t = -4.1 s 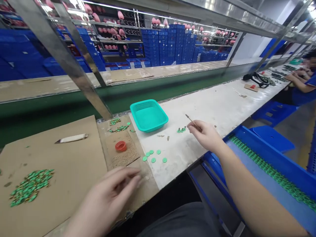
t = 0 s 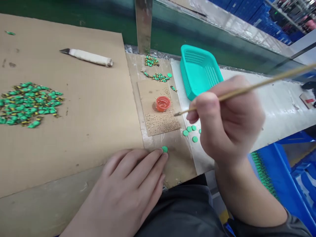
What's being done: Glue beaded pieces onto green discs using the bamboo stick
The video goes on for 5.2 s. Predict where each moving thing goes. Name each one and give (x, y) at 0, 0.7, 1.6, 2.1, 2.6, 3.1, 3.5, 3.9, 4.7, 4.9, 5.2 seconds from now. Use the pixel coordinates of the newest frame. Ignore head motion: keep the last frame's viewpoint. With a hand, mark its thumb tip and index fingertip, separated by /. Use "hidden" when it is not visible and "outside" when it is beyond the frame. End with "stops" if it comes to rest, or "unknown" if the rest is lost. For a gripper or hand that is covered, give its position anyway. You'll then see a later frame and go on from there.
bamboo stick with metal tip: (206, 127) (191, 76) (206, 144) (204, 144) (240, 155) (185, 170) (199, 177) (201, 182) (207, 196) (211, 201) (215, 210)
green disc: (165, 149) (164, 150) (165, 149) (165, 149) (165, 149) (157, 153) (164, 155) stops
green and gold beaded piece: hidden hidden hidden hidden hidden hidden hidden hidden (165, 213) (165, 216) (160, 201)
left hand: (160, 176)/(167, 160) (159, 175)/(167, 160) (160, 175)/(170, 159) (161, 175)/(169, 160) (162, 173)/(170, 157) (157, 174)/(165, 164) (88, 180)/(101, 165) outside (141, 236)/outside (157, 218)/(167, 216) (159, 206)/(152, 192)

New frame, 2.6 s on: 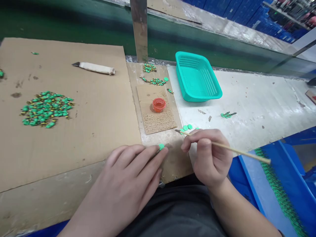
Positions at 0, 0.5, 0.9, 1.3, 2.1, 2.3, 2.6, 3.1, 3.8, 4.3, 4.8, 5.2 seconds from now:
bamboo stick with metal tip: (223, 146) (178, 164) (192, 171) (193, 175) (193, 184) (196, 188) (202, 198) (201, 139) (196, 139) (194, 141) (198, 138) (193, 139)
green disc: (161, 146) (154, 150) (160, 152) (160, 152) (160, 152) (160, 152) (160, 152) (160, 152) (160, 149) (161, 149) (163, 148) (164, 154)
green and gold beaded piece: hidden hidden hidden hidden (151, 194) (152, 197) (150, 186) (162, 149) (163, 149) (164, 149) (166, 149) (168, 156)
left hand: (157, 167)/(165, 153) (153, 168)/(161, 159) (91, 171)/(102, 159) outside (129, 209)/(147, 214) (146, 199)/(153, 196) (147, 188)/(144, 180) (158, 151)/(157, 151) (159, 149)/(158, 150) (161, 150)/(161, 150) (163, 151)/(163, 152) (164, 151)/(166, 151)
right hand: (199, 140)/(189, 144) (168, 158)/(157, 160) (173, 167)/(167, 163) (174, 170)/(169, 166) (152, 198)/(154, 197) (155, 201)/(159, 203) (183, 172)/(172, 166) (194, 148)/(194, 140) (187, 152)/(183, 158) (187, 152)/(182, 157) (180, 151)/(181, 158) (172, 153)/(178, 161)

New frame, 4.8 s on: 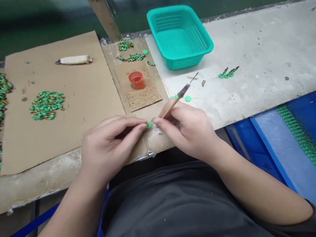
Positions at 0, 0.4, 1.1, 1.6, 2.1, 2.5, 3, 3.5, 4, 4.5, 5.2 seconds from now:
bamboo stick with metal tip: (175, 102) (167, 104) (171, 109) (159, 123) (163, 91) (156, 91) (187, 84) (186, 118) (188, 116) (176, 106) (158, 109)
green disc: (149, 124) (149, 129) (149, 130) (150, 128) (150, 125) (150, 125) (149, 124) (140, 142) (146, 129) (150, 127) (150, 126)
green and gold beaded piece: (148, 123) (147, 128) hidden hidden (147, 124) (147, 123) (147, 123) (128, 134) (142, 125) (147, 126) (147, 125)
left hand: (144, 125)/(146, 126) (144, 125)/(148, 124) (145, 126)/(147, 127) (144, 128)/(148, 129) (143, 126)/(147, 126) (144, 126)/(146, 126) (142, 125)/(145, 126) (129, 124)/(131, 132) (136, 127)/(143, 129) (143, 130)/(146, 129) (143, 129)/(145, 133)
right hand: (155, 120)/(160, 127) (146, 122)/(155, 130) (146, 123)/(152, 131) (146, 126)/(151, 135) (145, 116)/(157, 123) (142, 118)/(151, 125) (156, 110)/(164, 118) (165, 129)/(167, 135) (165, 127)/(168, 134) (155, 122)/(159, 129) (142, 125)/(148, 132)

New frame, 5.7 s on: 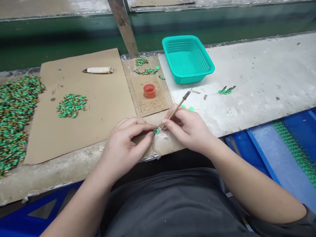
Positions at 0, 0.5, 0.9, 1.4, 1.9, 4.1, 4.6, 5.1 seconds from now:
bamboo stick with metal tip: (175, 111) (170, 115) (165, 116) (246, 140) (270, 135) (173, 42) (151, 68) (160, 52)
green disc: (157, 131) (158, 133) (157, 133) (171, 121) (219, 88) (215, 92) stops
green and gold beaded piece: (156, 130) (156, 132) (156, 132) (171, 119) (220, 86) (217, 89) stops
left hand: (152, 132)/(156, 131) (153, 133)/(156, 133) (153, 132)/(156, 133) (171, 119)/(168, 120) (225, 83)/(213, 87) unknown
right hand: (162, 121)/(170, 129) (156, 128)/(159, 134) (157, 126)/(164, 134) (227, 140)/(223, 145) (256, 133)/(248, 139) (162, 33)/(171, 56) (138, 68)/(151, 81) (147, 57)/(154, 70)

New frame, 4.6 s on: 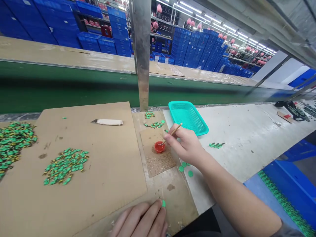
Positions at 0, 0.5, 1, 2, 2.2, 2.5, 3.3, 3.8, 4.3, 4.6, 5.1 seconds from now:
bamboo stick with metal tip: (172, 134) (188, 135) (201, 194) (197, 191) (206, 187) (200, 157) (187, 135) (181, 146) (190, 149) (198, 183) (196, 185)
right hand: (163, 135)/(170, 144) (178, 137)/(181, 144) (185, 198)/(185, 205) (179, 197)/(183, 204) (189, 191)/(188, 196) (183, 160)/(185, 166) (176, 137)/(177, 144) (172, 147)/(176, 152) (180, 151)/(183, 158) (184, 188)/(188, 194) (181, 191)/(186, 196)

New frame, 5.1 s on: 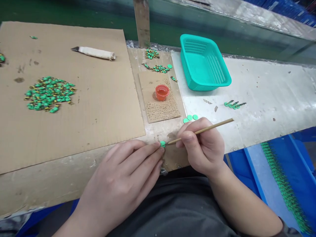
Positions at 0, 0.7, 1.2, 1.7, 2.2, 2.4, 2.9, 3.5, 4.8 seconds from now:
bamboo stick with metal tip: (199, 132) (201, 131) (226, 150) (208, 159) (225, 132) (209, 138) (198, 137) (195, 137) (197, 159)
green disc: (162, 144) (163, 144) (164, 145) (167, 147) (167, 146) (166, 146) (166, 145) (166, 147) (170, 147)
right hand: (179, 135)/(184, 142) (181, 135)/(185, 141) (211, 145)/(201, 150) (190, 149)/(177, 144) (192, 138)/(186, 142) (178, 148)/(181, 155) (169, 148)/(177, 158) (166, 149)/(169, 153) (176, 150)/(174, 152)

